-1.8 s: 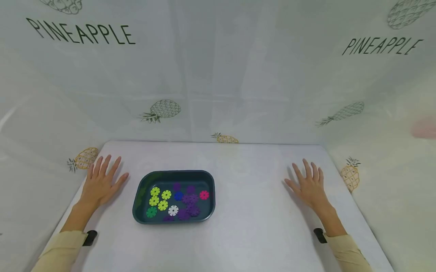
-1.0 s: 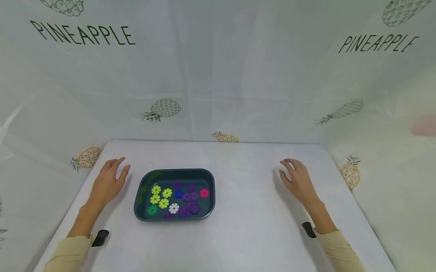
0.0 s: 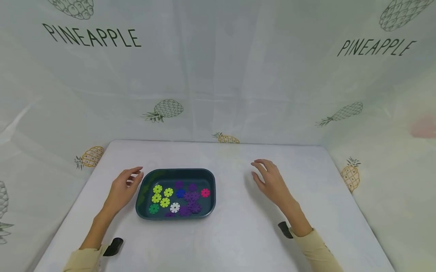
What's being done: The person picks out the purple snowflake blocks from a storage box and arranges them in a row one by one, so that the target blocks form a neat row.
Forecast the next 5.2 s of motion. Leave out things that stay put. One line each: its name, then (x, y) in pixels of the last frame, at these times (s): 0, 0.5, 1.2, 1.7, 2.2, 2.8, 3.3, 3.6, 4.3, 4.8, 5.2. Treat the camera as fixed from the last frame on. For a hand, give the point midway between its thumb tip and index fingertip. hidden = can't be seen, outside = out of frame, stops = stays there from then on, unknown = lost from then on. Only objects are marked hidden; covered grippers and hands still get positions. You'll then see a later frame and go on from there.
purple snowflake block: (189, 196) (189, 196) (189, 196) (189, 196) (188, 197) (188, 197) (189, 195) (191, 188) (195, 174) (211, 163) (218, 163)
right hand: (255, 171) (234, 173) (207, 180) (190, 188) (184, 196) (186, 199) (186, 198) (187, 190) (196, 176) (214, 163) (221, 162)

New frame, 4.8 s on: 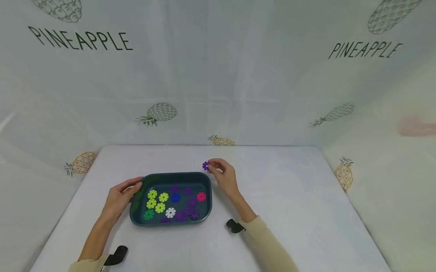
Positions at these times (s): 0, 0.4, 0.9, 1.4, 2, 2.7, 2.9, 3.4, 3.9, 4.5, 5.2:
purple snowflake block: (188, 191) (188, 191) (188, 191) (188, 191) (188, 191) (188, 191) (188, 191) (188, 191) hidden hidden (188, 179)
right hand: (209, 166) (216, 164) (215, 165) (214, 165) (212, 164) (193, 177) (189, 183) (183, 194) (185, 194) (187, 189) (187, 182)

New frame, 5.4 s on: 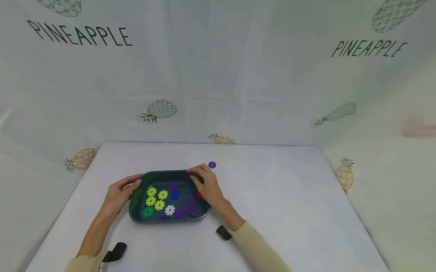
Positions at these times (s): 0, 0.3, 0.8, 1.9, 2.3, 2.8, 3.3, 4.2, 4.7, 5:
purple snowflake block: (189, 174) (197, 166) (214, 159) (222, 164) stops
right hand: (188, 176) (197, 167) (215, 160) (224, 164) (224, 164) (223, 164) (217, 163) (193, 185) (187, 200) (188, 204)

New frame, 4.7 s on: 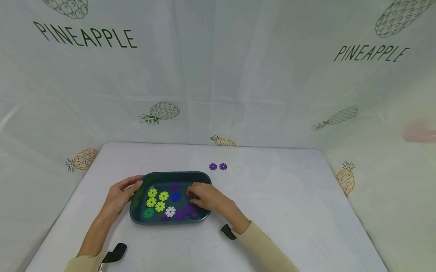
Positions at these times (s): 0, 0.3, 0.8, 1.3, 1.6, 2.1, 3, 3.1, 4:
purple snowflake block: (191, 201) (192, 202) (192, 202) (191, 200) (191, 194) (196, 179) (223, 163) (226, 163) (232, 166)
right hand: (188, 202) (189, 205) (188, 208) (189, 203) (189, 196) (199, 181) (226, 165) (228, 165) (235, 168)

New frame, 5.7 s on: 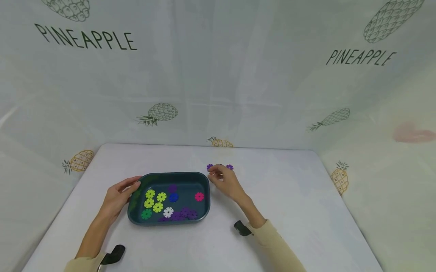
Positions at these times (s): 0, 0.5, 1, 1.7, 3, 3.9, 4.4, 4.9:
purple snowflake block: (192, 215) (192, 215) (192, 215) (189, 210) (193, 192) (222, 169) (235, 166) (240, 168)
right hand: (209, 176) (193, 193) (186, 208) (185, 215) (190, 192) (224, 169) (237, 167) (244, 168)

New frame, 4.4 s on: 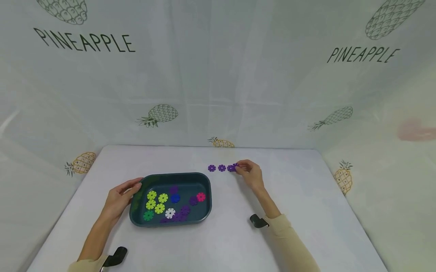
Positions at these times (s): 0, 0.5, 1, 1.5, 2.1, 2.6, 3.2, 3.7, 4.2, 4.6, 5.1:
right hand: (238, 167) (245, 168) (243, 168) (245, 168) (245, 170) (245, 169) (235, 167) (217, 170) (200, 177) (189, 191) (181, 203)

